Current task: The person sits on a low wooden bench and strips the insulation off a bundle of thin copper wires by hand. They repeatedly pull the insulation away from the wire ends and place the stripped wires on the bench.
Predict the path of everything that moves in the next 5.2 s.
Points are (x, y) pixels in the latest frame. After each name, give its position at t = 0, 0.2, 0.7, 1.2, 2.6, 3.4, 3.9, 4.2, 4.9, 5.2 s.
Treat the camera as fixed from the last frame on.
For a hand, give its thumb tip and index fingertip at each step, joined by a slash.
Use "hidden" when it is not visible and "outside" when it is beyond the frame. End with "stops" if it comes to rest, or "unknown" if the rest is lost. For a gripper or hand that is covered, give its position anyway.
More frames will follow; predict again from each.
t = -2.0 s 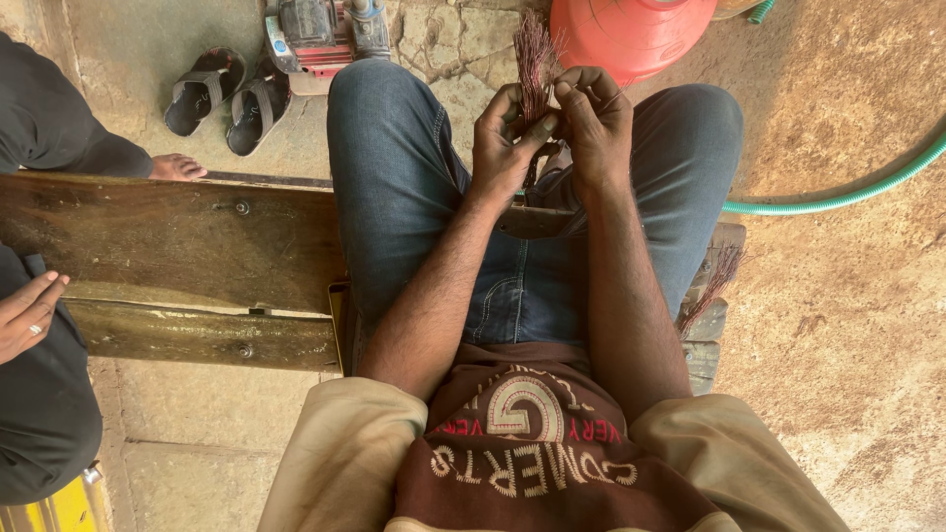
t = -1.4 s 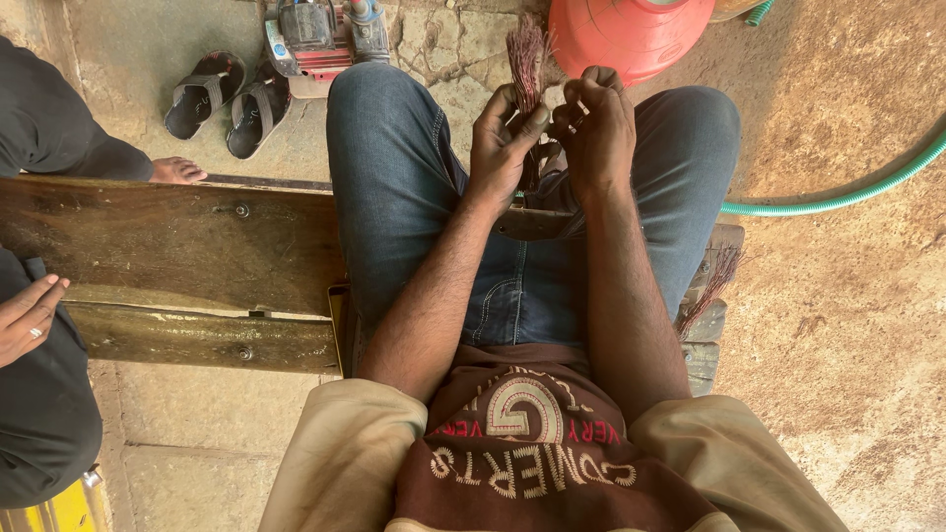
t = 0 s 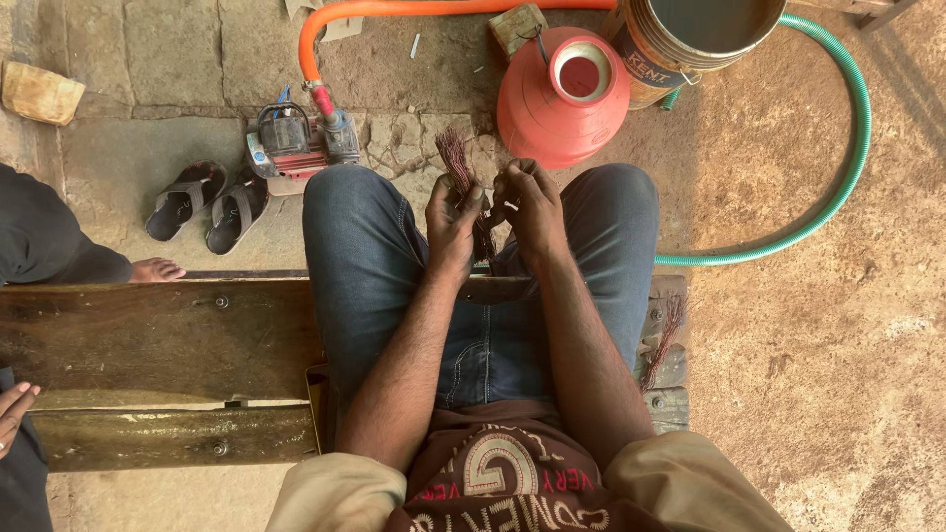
bundle of thin copper wires: (466, 183) (468, 184) (469, 185) (467, 188) (469, 193) (474, 194) (471, 189) (476, 189) (479, 188) (487, 184)
left hand: (481, 190)/(473, 176) (486, 191)/(477, 179) (485, 193)/(477, 181) (482, 194)/(476, 182) (484, 194)/(475, 185) (489, 197)/(480, 185) (489, 196)/(477, 183) (490, 197)/(478, 182) (494, 198)/(488, 188) (496, 192)/(492, 181)
right hand: (516, 168)/(507, 170) (499, 171)/(491, 170) (493, 178)/(490, 179) (500, 178)/(497, 181) (502, 175)/(495, 180) (497, 177)/(494, 187) (513, 170)/(502, 176) (513, 163)/(505, 182) (492, 179)/(490, 177) (510, 174)/(506, 174)

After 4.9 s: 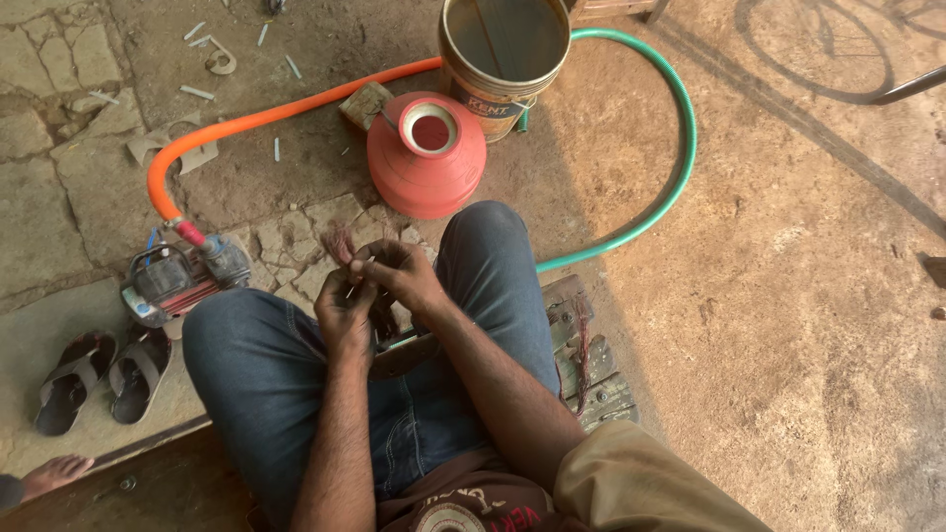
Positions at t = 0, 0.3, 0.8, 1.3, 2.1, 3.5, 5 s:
left hand: (371, 278)/(364, 270) (370, 273)/(366, 263) (364, 266)/(353, 257) (364, 270)/(354, 260) (367, 268)/(353, 259) (371, 266)/(360, 260) (358, 264)/(360, 257)
right hand: (359, 265)/(360, 262) (376, 253)/(374, 253) (372, 242)/(366, 244) (356, 260)/(360, 249) (365, 247)/(363, 246) (367, 244)/(370, 244) (386, 221)/(380, 238)

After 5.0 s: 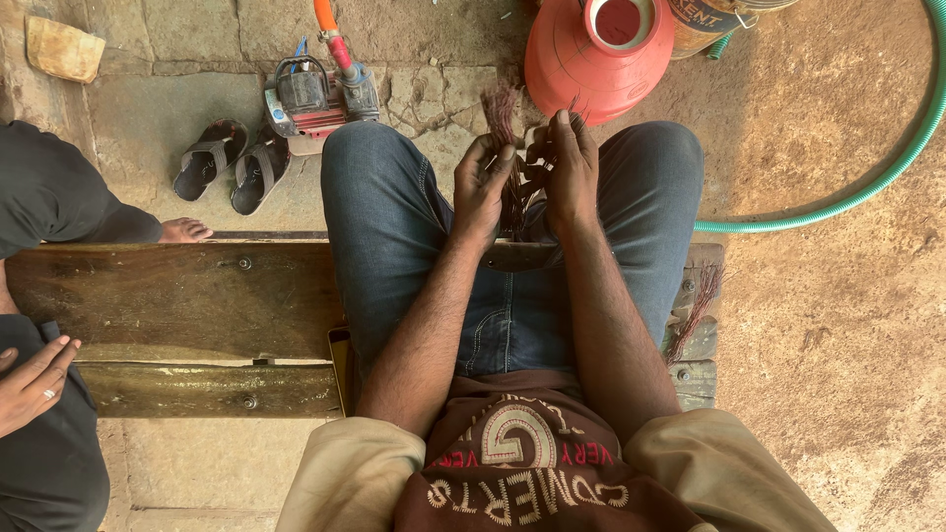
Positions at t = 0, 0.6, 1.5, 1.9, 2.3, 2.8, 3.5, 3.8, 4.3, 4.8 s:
left hand: (511, 150)/(513, 145) (517, 152)/(517, 147) (513, 156)/(510, 141) (512, 157)/(505, 143) (512, 153)/(506, 139) (506, 150)/(500, 136) (517, 154)/(511, 137) (512, 153)/(507, 138) (519, 156)/(508, 139) (507, 152)/(496, 133)
right hand: (563, 112)/(546, 129) (524, 129)/(523, 132) (521, 137)/(522, 133) (513, 137)/(514, 133) (523, 133)/(521, 134) (528, 129)/(522, 136) (521, 132)/(521, 124) (536, 125)/(534, 128) (516, 136)/(516, 134) (526, 129)/(523, 130)

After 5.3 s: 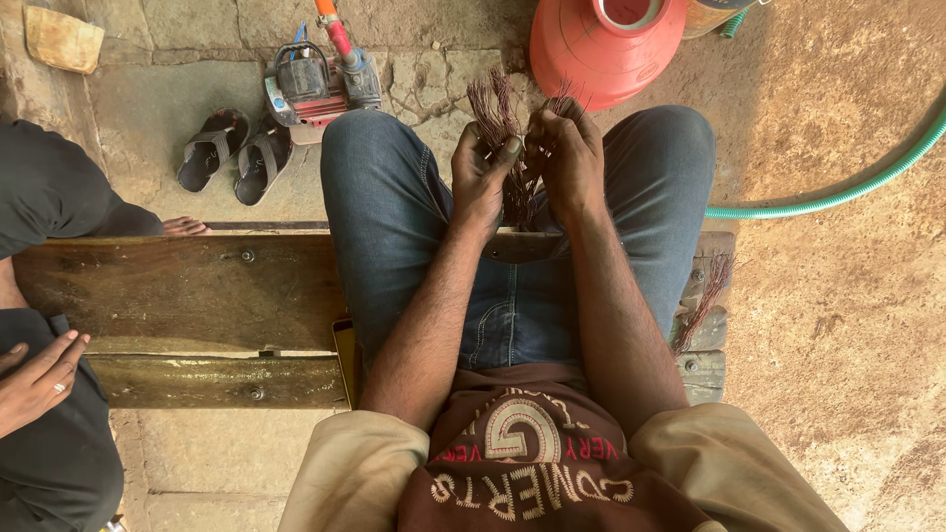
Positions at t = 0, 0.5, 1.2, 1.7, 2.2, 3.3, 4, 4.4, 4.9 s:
bundle of thin copper wires: (501, 139) (502, 139) (517, 151) (521, 169) (505, 173) (503, 153) stops
left hand: (516, 142)/(506, 124) (514, 141)/(508, 128) (524, 165)/(515, 151) (532, 175)/(526, 155) (509, 169)/(497, 163) (523, 161)/(512, 141) (521, 162)/(513, 148) stops
right hand: (552, 114)/(544, 116) (532, 127)/(530, 127) (532, 141)/(529, 145) (535, 167)/(536, 160) (532, 163)/(531, 166) (550, 129)/(543, 121) (560, 125)/(551, 132) (537, 129)/(530, 124) (549, 125)/(533, 129)

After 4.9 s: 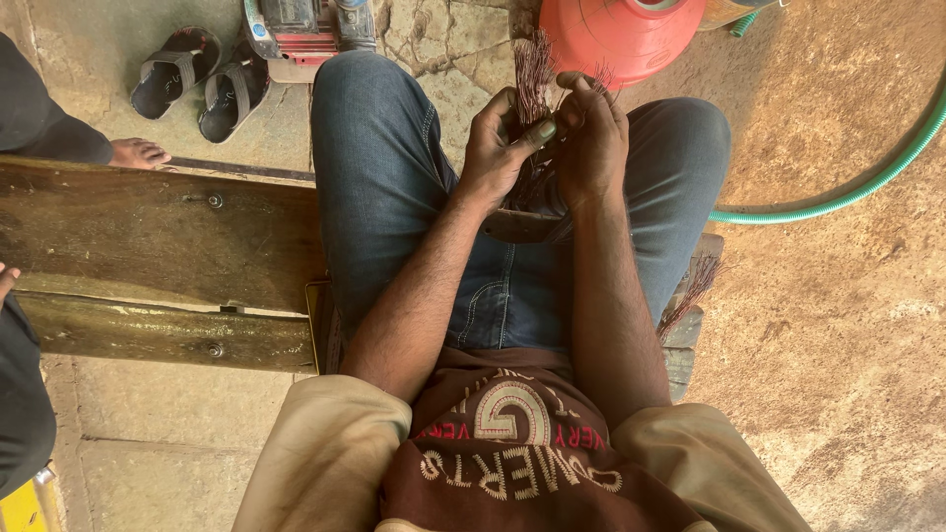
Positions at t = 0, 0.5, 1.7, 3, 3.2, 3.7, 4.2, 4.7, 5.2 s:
right hand: (587, 86)/(567, 87) (576, 85)/(564, 84) (554, 100)/(555, 93) (561, 97)/(553, 98) (567, 98)/(554, 101) (561, 90)/(554, 91) (567, 90)/(558, 92) (547, 100)/(544, 91) (598, 80)/(590, 82)

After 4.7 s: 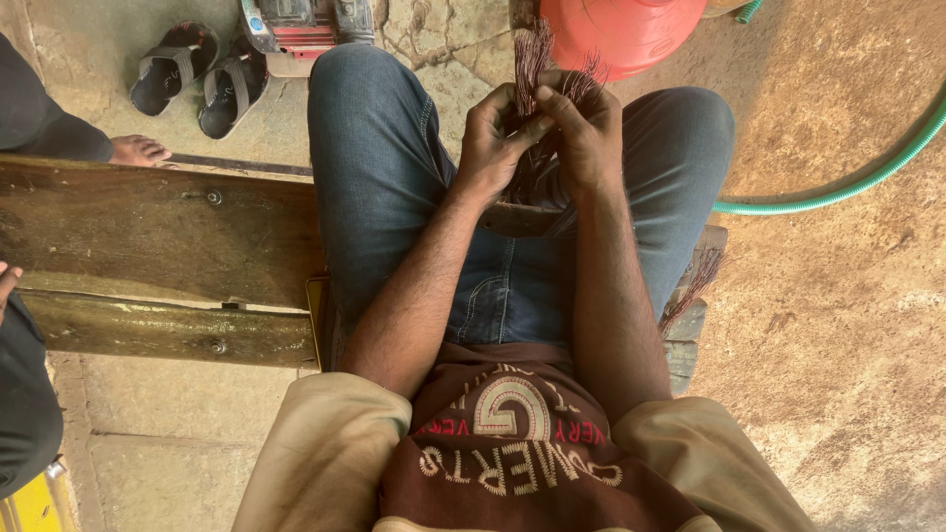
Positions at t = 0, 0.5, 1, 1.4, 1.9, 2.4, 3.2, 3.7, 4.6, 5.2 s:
bundle of thin copper wires: (531, 96) (533, 95) (525, 98) (520, 100) (520, 102) (521, 112) (542, 141) (539, 140) (528, 128) (526, 132)
left hand: (550, 118)/(545, 99) (546, 114)/(541, 97) (540, 111)/(533, 94) (535, 109)/(530, 97) (535, 110)/(531, 97) (532, 124)/(523, 110) (548, 140)/(548, 127) (549, 140)/(546, 134) (527, 134)/(528, 128) (531, 133)/(529, 125)
right hand: (545, 93)/(543, 84) (596, 72)/(589, 75) (568, 88)/(561, 86) (562, 93)/(558, 88) (564, 90)/(560, 91) (564, 94)/(557, 93) (576, 109)/(568, 102) (534, 133)/(529, 138) (530, 125)/(528, 130) (543, 117)/(537, 115)

